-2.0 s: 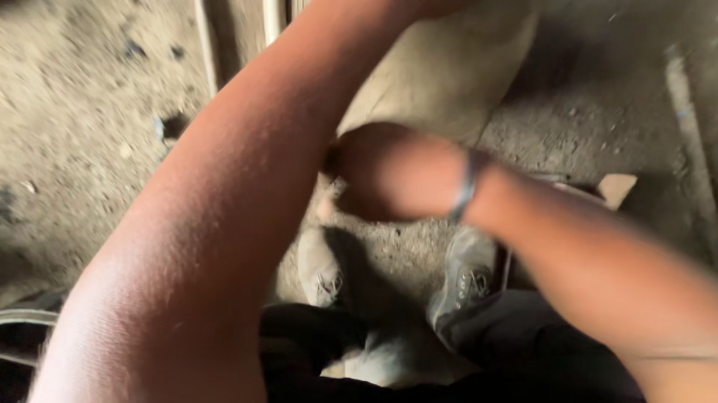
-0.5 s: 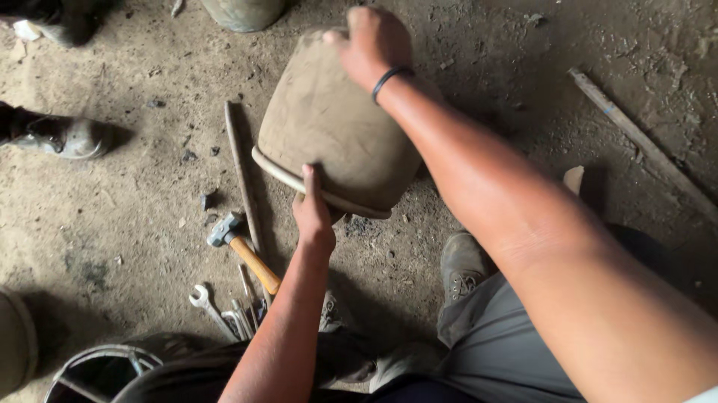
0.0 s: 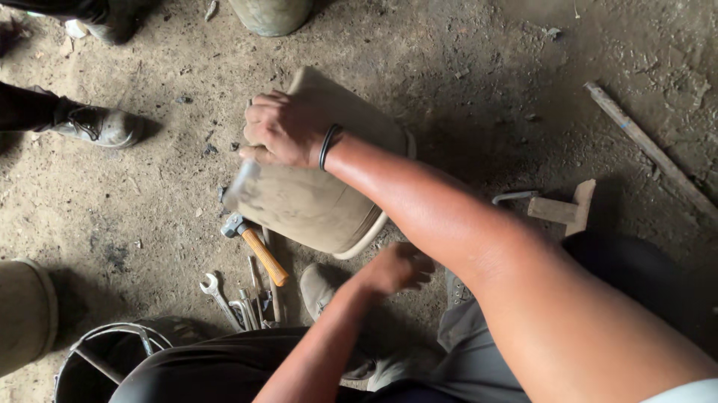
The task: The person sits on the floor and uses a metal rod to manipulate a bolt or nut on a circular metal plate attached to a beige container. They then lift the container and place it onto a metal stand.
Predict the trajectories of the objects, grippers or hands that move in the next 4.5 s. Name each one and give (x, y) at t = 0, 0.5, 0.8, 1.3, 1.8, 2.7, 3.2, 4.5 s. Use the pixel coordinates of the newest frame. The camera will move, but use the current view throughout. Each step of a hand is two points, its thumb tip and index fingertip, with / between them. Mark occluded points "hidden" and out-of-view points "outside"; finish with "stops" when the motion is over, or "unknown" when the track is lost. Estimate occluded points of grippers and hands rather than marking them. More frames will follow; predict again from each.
beige container with round metal plate: (320, 168) (336, 179) (349, 180) (387, 172) (376, 147) (345, 148) (360, 145) (385, 118)
left hand: (413, 250)/(425, 244) (252, 221)/(254, 227) (272, 194)/(283, 196) (305, 153)/(311, 145) (330, 70)/(330, 63) (268, 150)/(264, 161) (186, 134)/(174, 126) (244, 333)/(245, 326)
right hand: (245, 153)/(267, 146) (273, 150)/(290, 150) (376, 134)/(385, 125) (481, 126)/(468, 129) (459, 171)/(447, 166) (407, 170)/(426, 166) (415, 164)/(440, 161) (435, 155)/(454, 151)

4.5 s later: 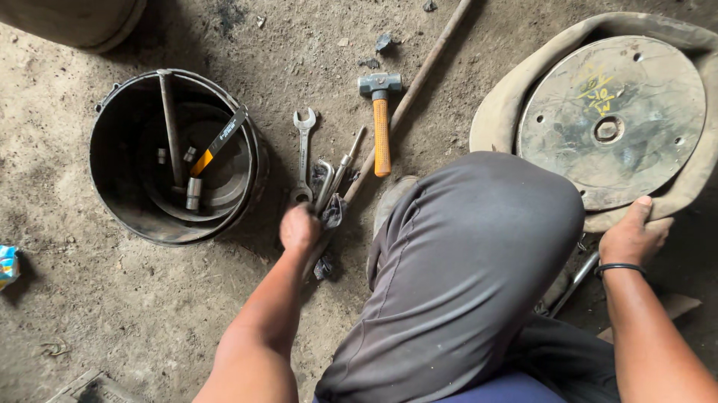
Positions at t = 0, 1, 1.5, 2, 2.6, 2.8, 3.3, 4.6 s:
beige container with round metal plate: (606, 125) (573, 135) (575, 143) (680, 152) (692, 125) stops
bent metal rod: (324, 185) hidden hidden outside outside outside outside outside
bent metal rod: (338, 179) hidden hidden (348, 70) (649, 99) (599, 123) (622, 127) (664, 117)
left hand: (309, 214)/(310, 209) (308, 247)/(303, 239) (323, 236)/(321, 234) (393, 41)/(382, 63) outside (698, 55)/(682, 76) (713, 109)/(690, 123) outside
right hand: (645, 199)/(656, 209) (634, 202)/(647, 218) (640, 212)/(646, 231) outside outside outside outside outside

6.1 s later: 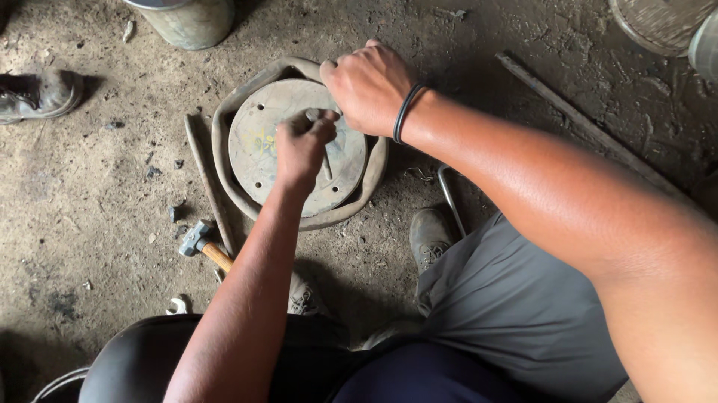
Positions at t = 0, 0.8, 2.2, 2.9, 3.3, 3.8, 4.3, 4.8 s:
bent metal rod: (323, 151) (344, 183) hidden hidden hidden hidden hidden hidden
left hand: (330, 114)/(334, 117) (347, 184)/(350, 176) (346, 185)/(343, 177) (353, 188)/(348, 179) (354, 190)/(351, 180) (355, 189)/(351, 182) (350, 193)/(346, 187) (348, 187)/(345, 181)
right hand: (342, 87)/(348, 76) (358, 88)/(350, 74) (337, 183)/(345, 171) (338, 188)/(353, 182) (338, 183)/(348, 182) (334, 183)/(353, 180) (333, 189)/(352, 183) (331, 185)/(343, 174)

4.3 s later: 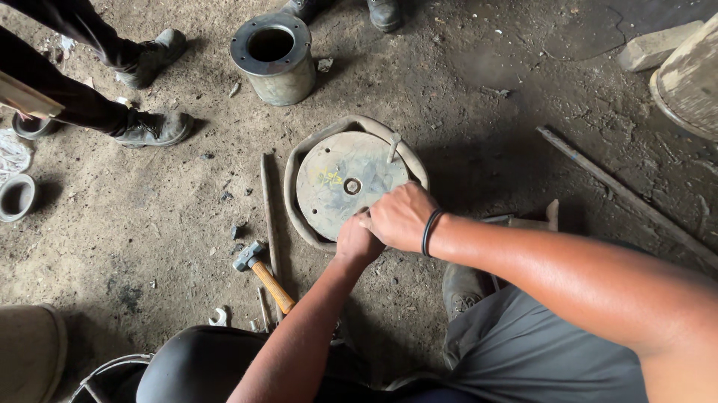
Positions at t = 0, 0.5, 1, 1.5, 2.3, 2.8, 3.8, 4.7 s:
left hand: (383, 229)/(380, 223) (382, 224)/(380, 218) (384, 220)/(381, 212) (382, 224)/(379, 214) (393, 216)/(371, 207) (382, 212)/(366, 220) (393, 222)/(378, 227) (386, 220)/(376, 216)
right hand: (369, 223)/(386, 219) (368, 220)/(379, 210) (371, 216)/(376, 208) (378, 217)/(384, 208) (359, 179)/(382, 168) (391, 122)/(391, 119) (389, 138)/(412, 136) (384, 136)/(407, 138)

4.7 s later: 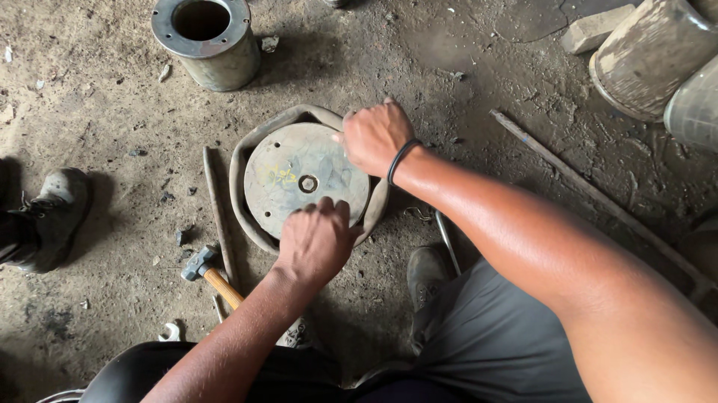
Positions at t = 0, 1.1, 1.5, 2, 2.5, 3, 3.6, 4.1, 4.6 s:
left hand: (348, 227)/(338, 224) (357, 224)/(335, 224) (351, 223)/(331, 225) (347, 222)/(335, 221) (352, 219)/(340, 218) (348, 218)/(344, 214) (358, 217)/(341, 219) stops
right hand: (339, 139)/(364, 140) (340, 127)/(364, 127) (339, 126)/(365, 131) (340, 127)/(358, 121) (348, 129)/(363, 122) (347, 132)/(368, 124) (351, 129)/(367, 121) (350, 131)/(363, 121) (357, 127)/(367, 121)

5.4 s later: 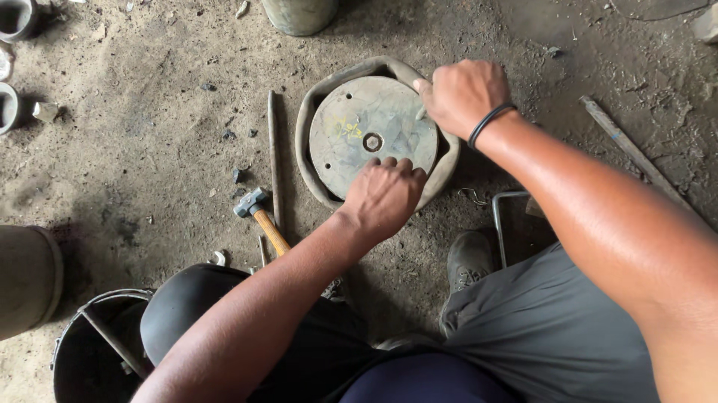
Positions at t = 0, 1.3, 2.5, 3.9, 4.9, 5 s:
left hand: (411, 186)/(406, 186) (404, 184)/(399, 183) (409, 191)/(395, 183) (401, 186)/(395, 185) (408, 189)/(392, 182) (409, 193)/(386, 191)
right hand: (421, 88)/(450, 98) (432, 95)/(448, 92) (418, 93)/(441, 98) (415, 96)/(436, 89) (415, 98)/(438, 100) (411, 99)/(438, 99)

